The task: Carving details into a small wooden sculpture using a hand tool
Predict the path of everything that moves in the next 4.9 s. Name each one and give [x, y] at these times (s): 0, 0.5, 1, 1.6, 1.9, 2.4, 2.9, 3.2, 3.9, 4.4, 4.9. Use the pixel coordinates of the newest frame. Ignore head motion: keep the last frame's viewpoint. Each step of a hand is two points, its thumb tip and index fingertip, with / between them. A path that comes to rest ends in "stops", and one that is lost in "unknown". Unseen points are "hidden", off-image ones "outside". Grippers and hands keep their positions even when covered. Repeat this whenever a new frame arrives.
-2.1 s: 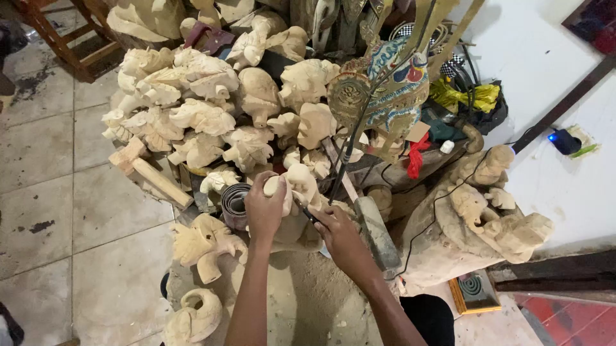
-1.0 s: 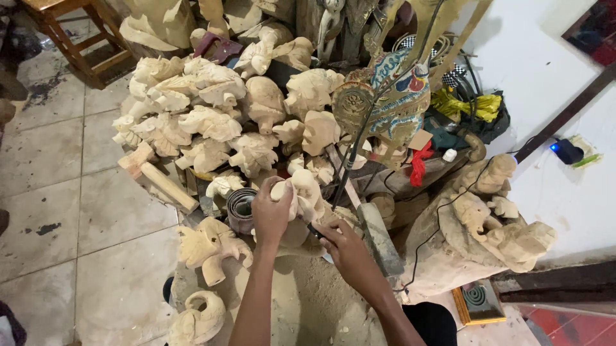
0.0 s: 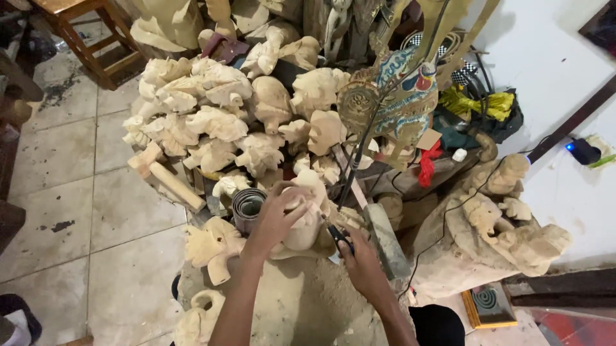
pale carved wooden figurine: [306, 213] [306, 215] [305, 227] stops
black corded rotary carving tool: [340, 238] [342, 232] [350, 232] [346, 215] [342, 211] [343, 216] [343, 217] [347, 215] stops
left hand: [308, 203]/[313, 191] [305, 235]/[318, 206] [305, 223]/[295, 193] [297, 207]/[290, 193] [301, 205]/[292, 192] [303, 206]/[296, 192] [306, 203]/[294, 189] [301, 203]/[291, 189] [302, 204]/[292, 190] [303, 203]/[294, 191] [307, 204]/[298, 189]
right hand: [339, 239]/[338, 223] [337, 236]/[338, 218] [349, 237]/[343, 219] [330, 226]/[318, 221] [327, 222]/[315, 222] [327, 222]/[313, 224] [323, 233]/[312, 230] [328, 224]/[319, 221] [336, 224]/[319, 219] [334, 226]/[317, 224] [331, 230]/[317, 224]

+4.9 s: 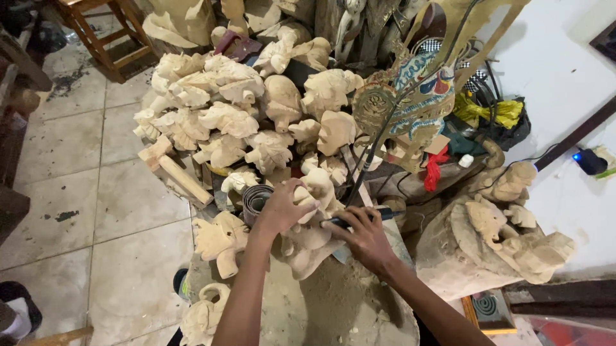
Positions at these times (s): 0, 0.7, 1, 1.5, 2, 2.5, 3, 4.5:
black corded rotary carving tool: [358, 218] [358, 218] [358, 222] [362, 230] [360, 227] [363, 223] [358, 225] [358, 235]
left hand: [318, 203]/[308, 188] [314, 202]/[304, 189] [314, 200]/[303, 188] [316, 200]/[305, 189] [315, 200]/[302, 188] [314, 198]/[298, 186] [315, 196]/[296, 185] [301, 215]/[285, 196]

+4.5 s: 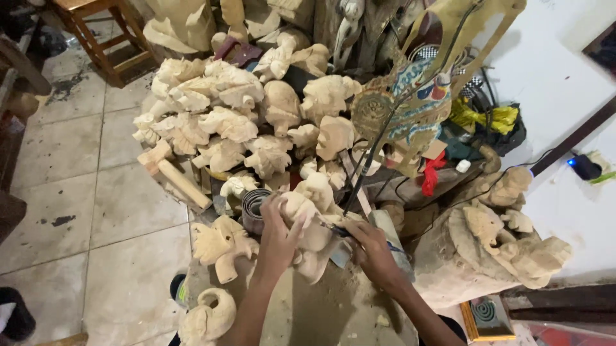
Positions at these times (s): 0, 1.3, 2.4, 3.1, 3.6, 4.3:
black corded rotary carving tool: [358, 237] [350, 244] [355, 243] [355, 246] [354, 243] [350, 252]
left hand: [302, 217]/[286, 199] [317, 256]/[284, 224] [319, 250]/[292, 217] stops
right hand: [344, 236]/[337, 222] [340, 245]/[333, 229] [340, 247]/[325, 228] [339, 252]/[326, 234] [334, 245]/[319, 226] [341, 258]/[321, 235]

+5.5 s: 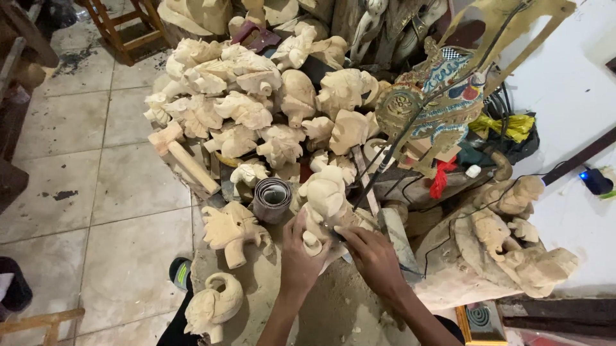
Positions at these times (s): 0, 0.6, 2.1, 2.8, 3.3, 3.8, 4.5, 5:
black corded rotary carving tool: [359, 246] [358, 240] [352, 242] [365, 250] [356, 254] [350, 254] [352, 256] [353, 269]
left hand: [329, 241]/[303, 208] [329, 242]/[302, 208] [326, 243]/[298, 210] [325, 239]/[297, 208] [304, 233]/[289, 206] stops
right hand: [344, 245]/[338, 229] [344, 240]/[335, 222] [344, 242]/[336, 221] [352, 258]/[341, 236] [349, 258]/[338, 241] [346, 251]/[339, 237] [343, 256]/[337, 238] [346, 271]/[337, 257]

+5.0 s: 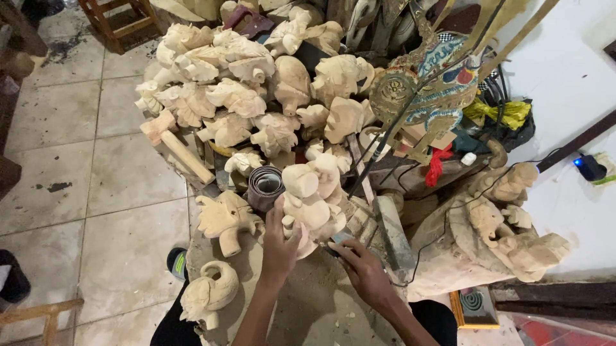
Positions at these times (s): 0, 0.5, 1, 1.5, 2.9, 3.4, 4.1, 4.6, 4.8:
black corded rotary carving tool: [346, 256] [349, 248] [348, 247] [362, 239] [340, 248] [338, 249] [337, 250] stops
left hand: [295, 224]/[283, 195] [295, 224]/[282, 194] [295, 222]/[281, 195] [298, 222]/[285, 203] [326, 255]/[308, 211] [324, 249]/[304, 210] [323, 249]/[303, 211] [327, 258]/[304, 210] [326, 254]/[304, 211]
right hand: [340, 259]/[331, 244] [354, 255]/[346, 236] [350, 253]/[346, 236] [363, 243]/[361, 226] [331, 246]/[324, 225] [331, 247]/[324, 227] [328, 247]/[323, 229] [326, 252]/[322, 233] [326, 251]/[319, 233]

